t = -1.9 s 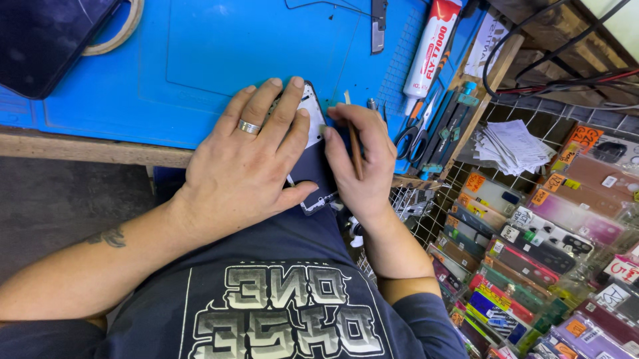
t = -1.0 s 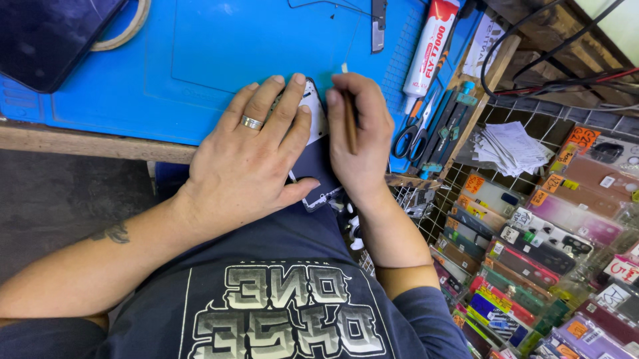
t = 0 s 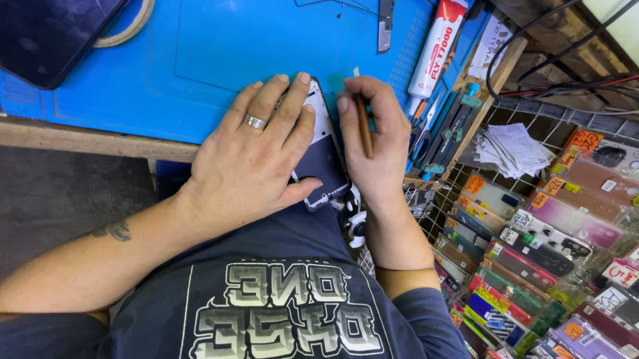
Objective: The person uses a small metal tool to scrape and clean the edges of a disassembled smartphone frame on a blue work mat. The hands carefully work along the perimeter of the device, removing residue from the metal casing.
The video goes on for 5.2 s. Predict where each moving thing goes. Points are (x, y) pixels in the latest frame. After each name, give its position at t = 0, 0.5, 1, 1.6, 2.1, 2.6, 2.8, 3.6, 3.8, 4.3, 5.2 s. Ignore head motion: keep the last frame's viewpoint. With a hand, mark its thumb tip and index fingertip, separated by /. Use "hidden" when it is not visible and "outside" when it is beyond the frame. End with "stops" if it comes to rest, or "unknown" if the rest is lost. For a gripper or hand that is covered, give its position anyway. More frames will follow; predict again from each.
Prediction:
brown-handled metal scraper tool: (362, 115) (340, 101) (346, 117) (338, 84) (361, 98) (454, 194) (460, 210) (336, 133) (334, 134) (350, 132) (336, 124)
right hand: (344, 99)/(350, 84) (322, 86)/(329, 75) (325, 107)/(334, 85) (326, 64)/(332, 44) (343, 80)/(353, 59) (431, 175)/(433, 165) (436, 197)/(438, 188) (323, 120)/(330, 112) (320, 119)/(329, 114) (333, 115)/(345, 112) (320, 111)/(330, 108)

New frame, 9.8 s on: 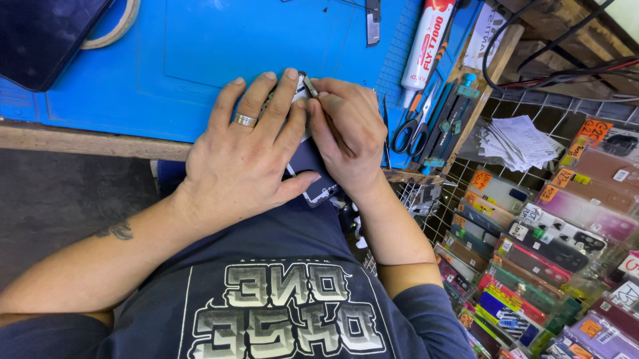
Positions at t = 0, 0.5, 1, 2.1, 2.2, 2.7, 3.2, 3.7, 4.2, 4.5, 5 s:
brown-handled metal scraper tool: (327, 116) (333, 122) (332, 123) (328, 117) (332, 123) (326, 114) (326, 113) (326, 103) (340, 113) (337, 117) (332, 115)
right hand: (310, 101)/(317, 99) (318, 108)/(324, 106) (315, 108)/(322, 105) (313, 102)/(319, 99) (314, 105)/(320, 103) (312, 101)/(317, 97) (310, 100)/(314, 95) (305, 94)/(312, 85) (321, 96)/(326, 95) (320, 105)/(327, 102) (314, 104)/(321, 99)

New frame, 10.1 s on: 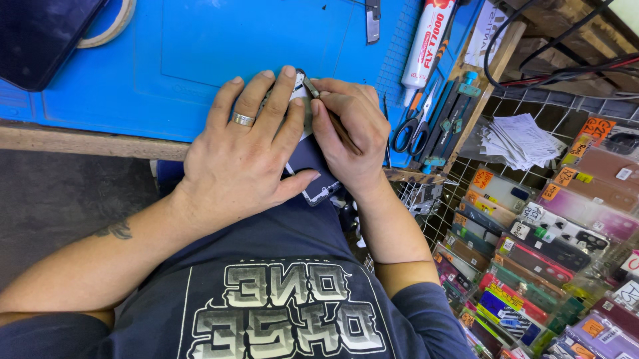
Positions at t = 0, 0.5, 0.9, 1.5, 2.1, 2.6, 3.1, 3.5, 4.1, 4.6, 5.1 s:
brown-handled metal scraper tool: (332, 116) (330, 113) (328, 110) (329, 111) (328, 109) (327, 108) (328, 107) (328, 105) (329, 108) (356, 101) (338, 93)
right hand: (315, 101)/(320, 100) (313, 99)/(318, 98) (311, 95)/(316, 94) (311, 97)/(316, 94) (309, 94)/(314, 93) (309, 95)/(311, 92) (307, 97)/(312, 90) (306, 96)/(312, 89) (308, 98)/(315, 91) (339, 94)/(345, 80) (320, 88)/(321, 72)

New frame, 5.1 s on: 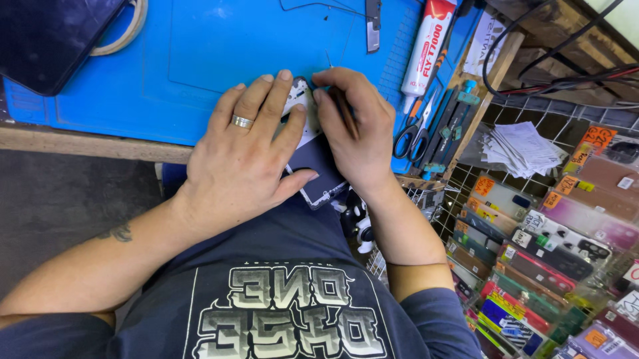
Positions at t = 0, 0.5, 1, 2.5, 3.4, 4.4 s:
disassembled smartphone frame: (309, 144) (311, 149) (312, 152) (315, 155) (315, 154) (309, 168)
brown-handled metal scraper tool: (340, 100) (326, 92) (332, 93) (328, 100) (338, 101) (393, 133)
left hand: (308, 177)/(295, 107) (316, 176)/(300, 110) (315, 177)/(302, 107) (317, 176)/(304, 112) (316, 177)/(306, 104) (300, 191)/(309, 134)
right hand: (323, 95)/(325, 79) (315, 85)/(314, 75) (323, 84)/(322, 69) (321, 86)/(321, 74) (330, 84)/(335, 73) (381, 131)/(379, 102)

